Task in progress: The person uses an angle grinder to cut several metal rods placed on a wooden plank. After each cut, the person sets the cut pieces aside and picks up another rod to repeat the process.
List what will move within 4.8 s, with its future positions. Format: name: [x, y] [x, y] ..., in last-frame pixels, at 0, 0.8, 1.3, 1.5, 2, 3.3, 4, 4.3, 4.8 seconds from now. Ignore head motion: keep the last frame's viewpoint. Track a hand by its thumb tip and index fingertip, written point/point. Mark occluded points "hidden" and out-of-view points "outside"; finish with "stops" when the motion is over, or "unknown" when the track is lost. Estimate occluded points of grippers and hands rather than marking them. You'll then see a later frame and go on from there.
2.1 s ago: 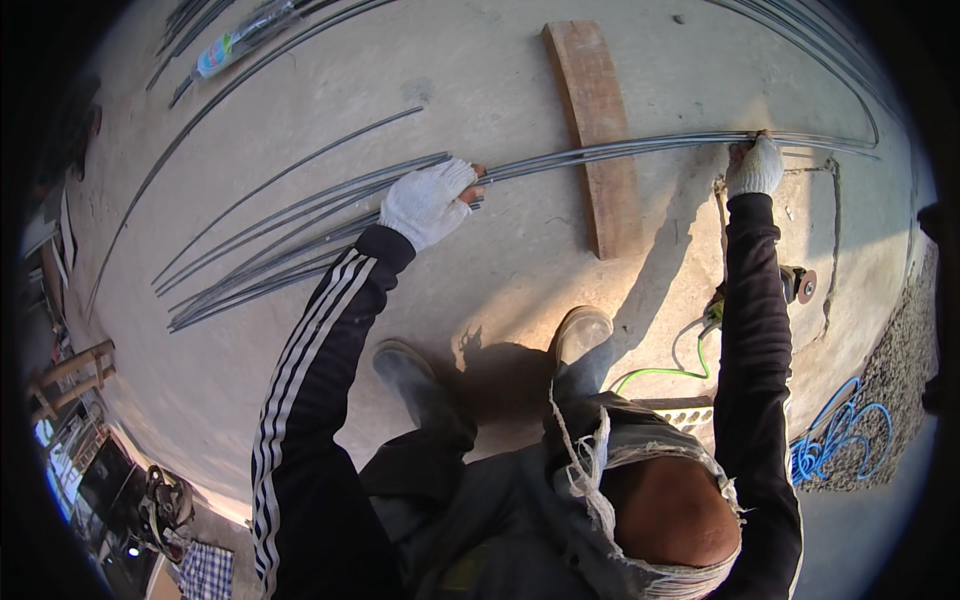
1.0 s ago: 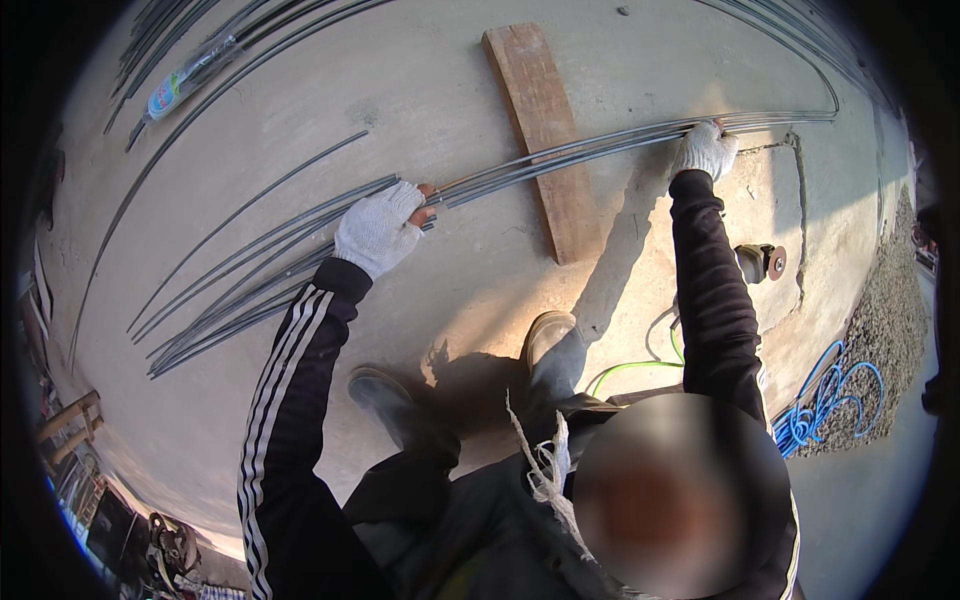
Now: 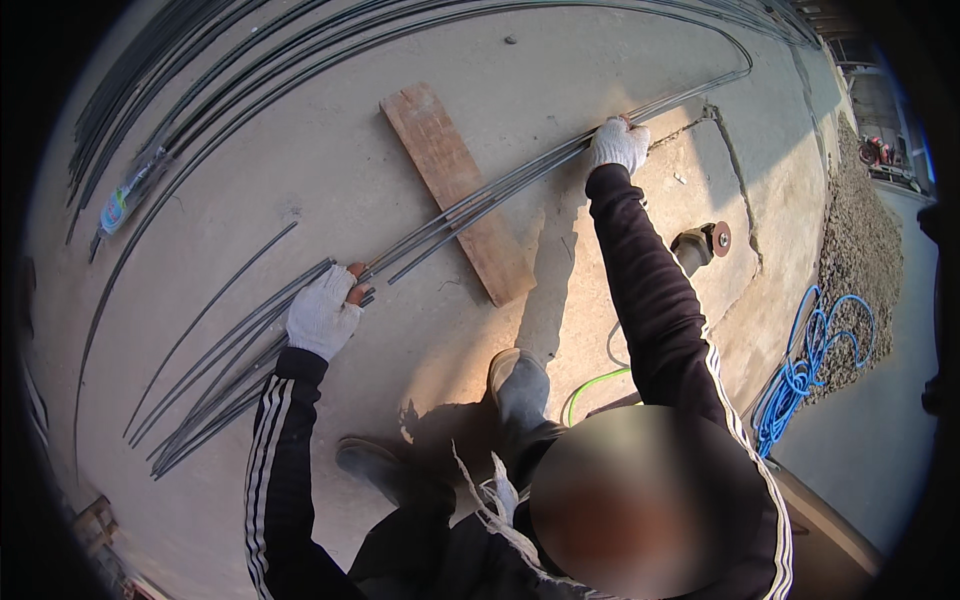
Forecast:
bundle of long bent metal rods: [518, 177] [504, 184] [506, 183] [508, 182] [499, 183] [509, 180] [516, 174] [512, 175] [504, 180]
left hand: [361, 290]/[359, 269] [374, 286]/[366, 267] [388, 279]/[369, 252] [385, 276]/[366, 257] [384, 273]/[364, 265] [380, 276]/[372, 258] [368, 277]/[362, 256] stops
right hand: [618, 118]/[621, 125] [628, 115]/[630, 127] [630, 117]/[627, 123] [625, 115]/[630, 120] [622, 113]/[627, 122] [617, 112]/[618, 122] [605, 116]/[609, 127] [605, 118]/[612, 127] [597, 116]/[598, 127]

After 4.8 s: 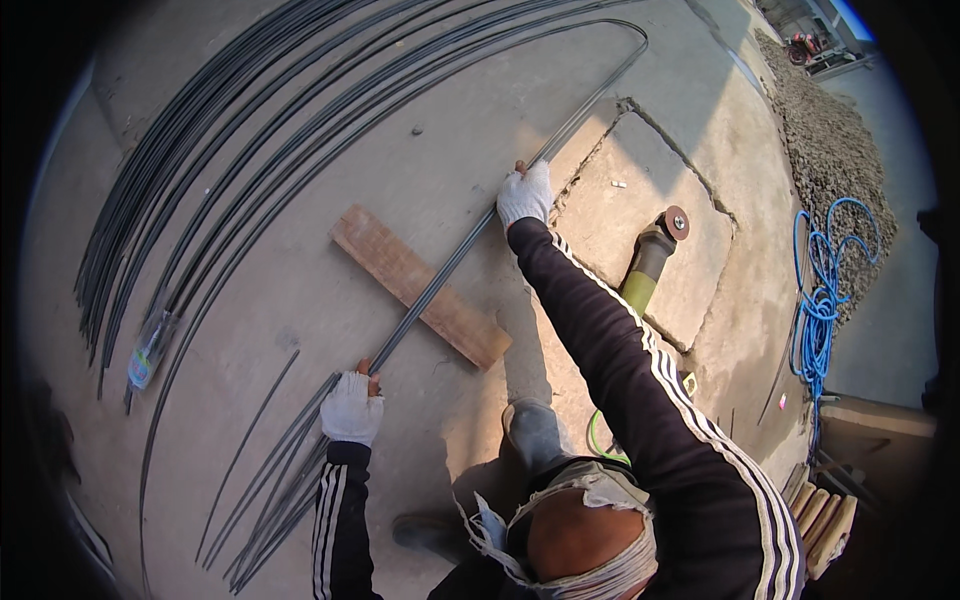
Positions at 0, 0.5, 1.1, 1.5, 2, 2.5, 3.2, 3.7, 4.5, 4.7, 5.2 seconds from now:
bundle of long bent metal rods: [458, 258] [461, 255] [459, 259] [458, 257] [456, 261] [514, 198] [587, 102] [598, 95] [592, 85] stops
left hand: [374, 377]/[364, 362] [380, 375]/[368, 357] [384, 376]/[367, 353] [352, 395]/[321, 353] [381, 591]/[361, 573] [501, 164]/[463, 151] [599, 101]/[582, 101] [597, 102]/[583, 107] [591, 97]/[578, 100] stops
right hand: [518, 165]/[525, 174] [515, 167]/[519, 173] [523, 168]/[529, 169] [508, 185]/[513, 185] [498, 190]/[500, 197] [477, 218]/[493, 219] [461, 228]/[477, 233] [614, 176]/[606, 174] [626, 75]/[624, 74] stops

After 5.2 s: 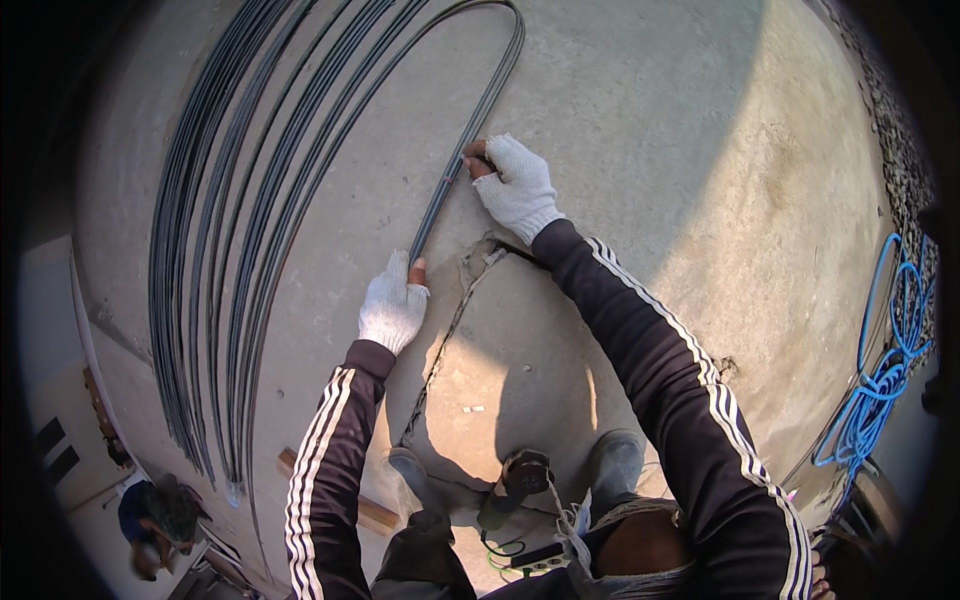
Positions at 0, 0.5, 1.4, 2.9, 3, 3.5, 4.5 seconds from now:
right hand: [472, 164]/[471, 152] [479, 170]/[478, 162] [478, 160]/[472, 152] [485, 166]/[478, 154] [486, 168]/[481, 157] [489, 167]/[481, 156] [564, 250]/[557, 231]

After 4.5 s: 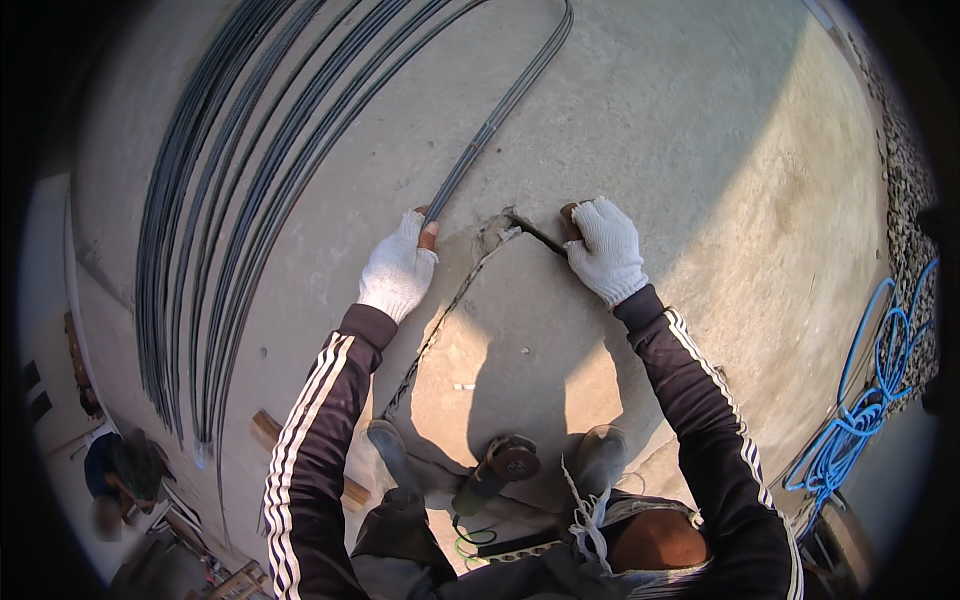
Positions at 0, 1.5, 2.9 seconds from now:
bundle of long bent metal rods: [453, 180] [412, 292] [412, 292]
single straight cut metal rod: hidden [258, 338] [217, 422]
left hand: [433, 229]/[423, 218] [291, 279]/[285, 265] outside
right hand: [578, 238]/[574, 219] [606, 230]/[594, 211] [490, 530]/[496, 522]

